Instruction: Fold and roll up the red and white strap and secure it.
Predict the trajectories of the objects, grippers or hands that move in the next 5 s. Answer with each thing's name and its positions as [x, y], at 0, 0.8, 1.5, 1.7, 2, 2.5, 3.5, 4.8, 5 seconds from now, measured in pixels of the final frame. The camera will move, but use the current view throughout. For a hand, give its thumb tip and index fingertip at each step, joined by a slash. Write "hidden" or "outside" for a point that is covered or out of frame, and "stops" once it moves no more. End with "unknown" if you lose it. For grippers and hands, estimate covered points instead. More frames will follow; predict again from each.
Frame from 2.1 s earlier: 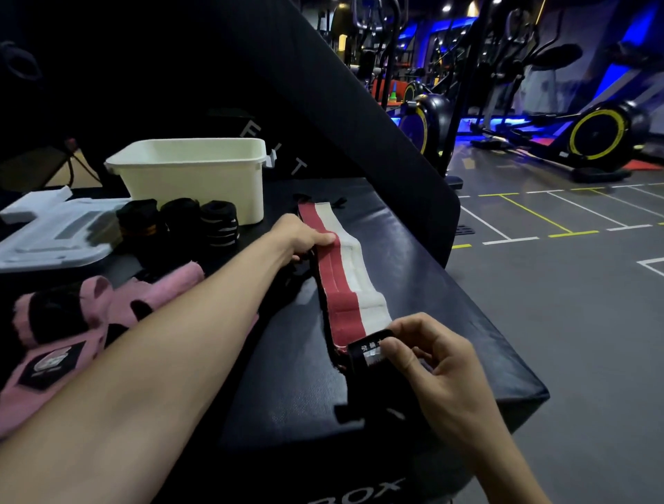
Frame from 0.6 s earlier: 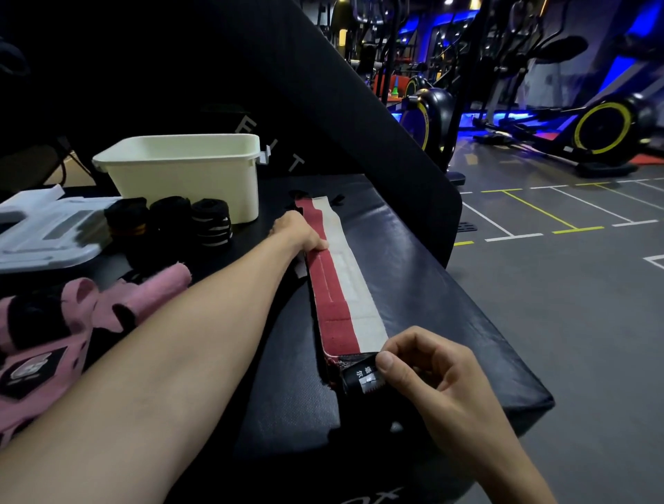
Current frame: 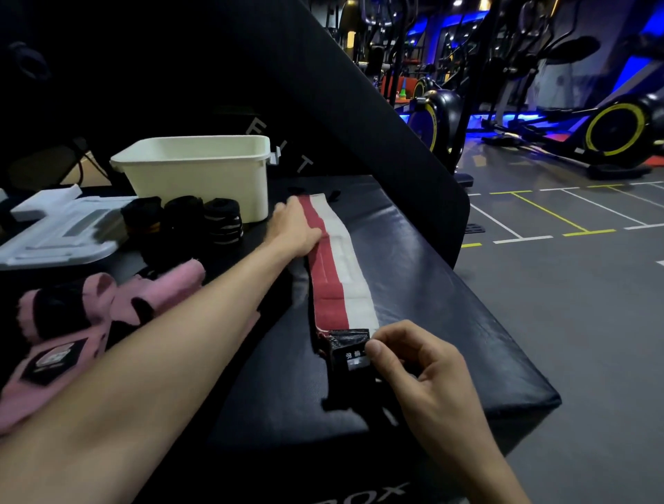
red and white strap: [336, 272] [320, 280] [315, 290] [314, 293] [315, 293] [312, 291] [315, 291] [320, 281] [326, 301]
left hand: [315, 232]/[301, 215] [332, 352]/[336, 353] [323, 405]/[326, 395] [325, 416]/[326, 405] [326, 412]/[326, 407] [333, 398]/[322, 386] [333, 385]/[330, 392] [334, 360]/[334, 357] [347, 304]/[368, 303]
right hand: [367, 344]/[370, 356] [363, 355]/[363, 364] [352, 403]/[356, 401] [350, 417]/[355, 416] [346, 414]/[357, 422] [337, 399]/[371, 408] [348, 383]/[369, 395] [337, 385]/[332, 363] [342, 390]/[334, 365]

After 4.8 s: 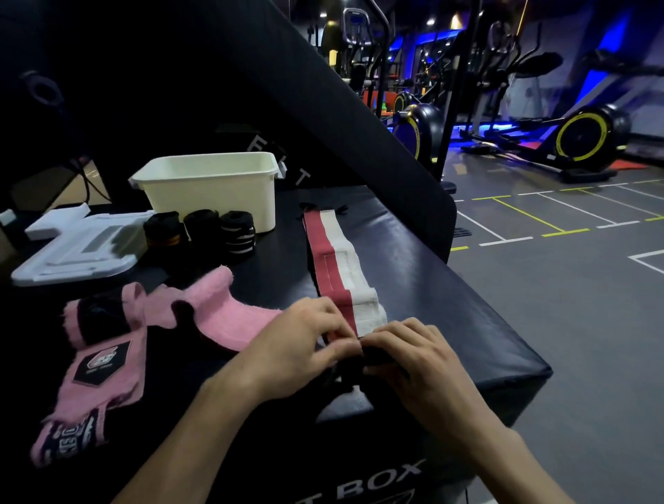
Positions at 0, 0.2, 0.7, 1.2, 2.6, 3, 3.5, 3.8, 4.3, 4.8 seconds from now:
red and white strap: [342, 279] [350, 295] [352, 301] [359, 313] [347, 283] [346, 279] [349, 292] [347, 288] [344, 283] [344, 281]
left hand: [360, 345]/[358, 344] [365, 299]/[383, 297] [376, 294]/[380, 298] [386, 309]/[383, 305] [353, 243]/[336, 229] [357, 242]/[343, 243] [367, 271]/[348, 248] [361, 262]/[350, 244] [361, 258]/[339, 238] [361, 258]/[333, 246]
right hand: [365, 367]/[357, 349] [369, 370]/[360, 350] [377, 371]/[369, 350] [375, 367]/[371, 353] [369, 353]/[364, 339] [369, 345]/[362, 338] [367, 338]/[360, 338] [362, 325]/[358, 335] [348, 317]/[349, 320] [351, 303]/[365, 316]

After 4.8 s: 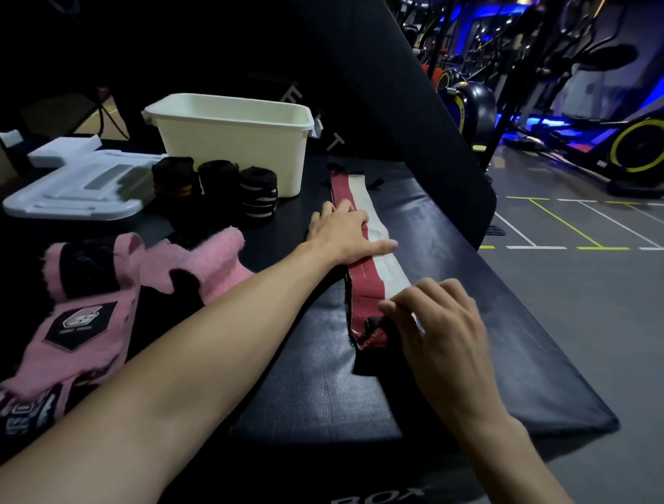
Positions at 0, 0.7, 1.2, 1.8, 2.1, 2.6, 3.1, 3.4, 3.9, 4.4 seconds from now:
red and white strap: [375, 268] [372, 265] [368, 270] [365, 274] [364, 274] [367, 277] [370, 281] [369, 275] [365, 268] [366, 266]
left hand: [397, 244]/[363, 225] [387, 235]/[362, 225] [374, 238]/[327, 223] [361, 219]/[340, 221] [357, 218]/[336, 209] [361, 224]/[360, 212] stops
right hand: [386, 300]/[400, 317] [378, 336]/[378, 299] [372, 351]/[373, 320] [365, 363]/[368, 319] [368, 366]/[364, 321] [371, 377]/[378, 324] [364, 372]/[365, 338] [372, 333]/[357, 308] [371, 302]/[364, 316] [360, 290]/[371, 301]

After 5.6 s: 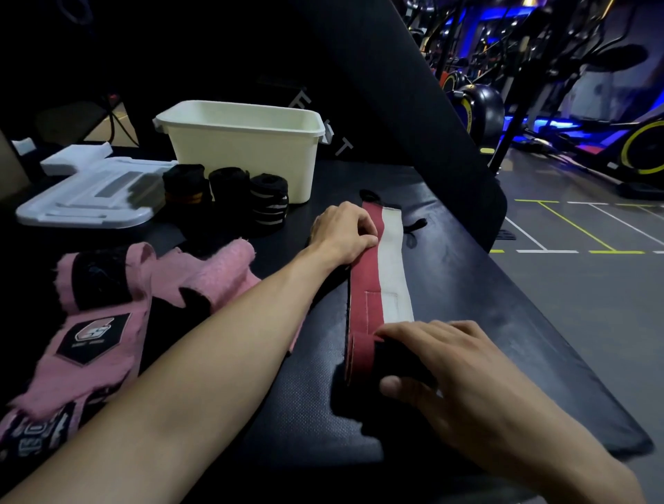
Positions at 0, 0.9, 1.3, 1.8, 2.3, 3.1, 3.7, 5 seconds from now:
red and white strap: [380, 295] [376, 283] [368, 288] [376, 283] [376, 280] [379, 292] [378, 293] [386, 280]
left hand: [375, 239]/[375, 236] [377, 238]/[374, 236] [377, 239]/[375, 237] [394, 274]/[394, 230] [393, 266]/[381, 221] [399, 278]/[387, 234] [397, 275]/[392, 239] [394, 254]/[386, 236]
right hand: [382, 381]/[371, 338] [381, 306]/[374, 326] [377, 302]/[374, 290] [354, 344]/[369, 306] [367, 355]/[375, 297] [379, 334]/[374, 299] [380, 277]/[374, 304] [373, 326]/[385, 253]

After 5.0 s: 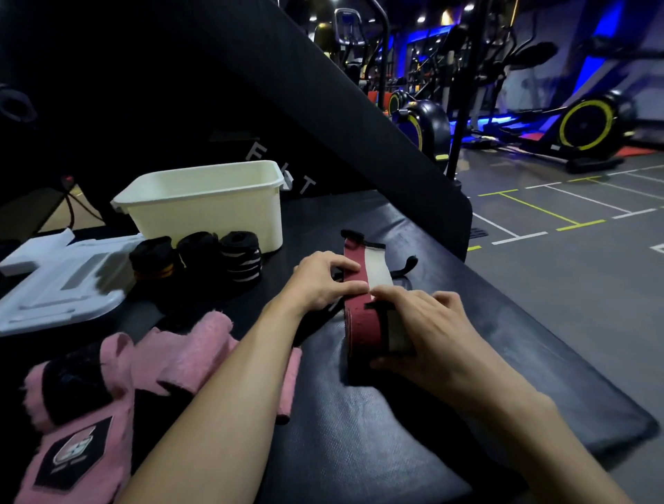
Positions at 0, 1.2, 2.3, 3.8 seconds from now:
red and white strap: [371, 315] [369, 326] [371, 303] [465, 278]
left hand: [374, 287]/[363, 268] [375, 301]/[375, 289] [362, 290]/[364, 293] [453, 267]/[449, 236]
right hand: [367, 368]/[363, 292] [367, 295]/[373, 307] [368, 336]/[369, 269] [502, 267]/[442, 262]

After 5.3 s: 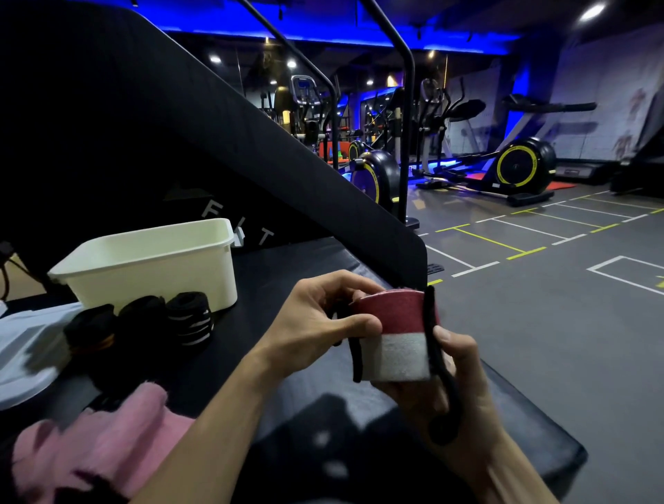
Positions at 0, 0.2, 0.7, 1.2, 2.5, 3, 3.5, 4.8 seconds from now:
red and white strap: [395, 336] [390, 340] [382, 338] [387, 341] [412, 336] [397, 334] [398, 339] [426, 331]
left hand: [380, 323]/[380, 295] [376, 320]/[380, 300] [387, 334]/[371, 300] [397, 363]/[373, 330] [355, 308]/[359, 314] [358, 295]/[360, 308] [374, 288]/[377, 304] [388, 311]/[394, 312]
right hand: [429, 329]/[375, 315] [423, 327]/[367, 320] [405, 337]/[393, 312] [380, 383]/[398, 328] [400, 368]/[425, 313] [405, 357]/[408, 318] [426, 349]/[374, 318] [395, 366]/[426, 318]

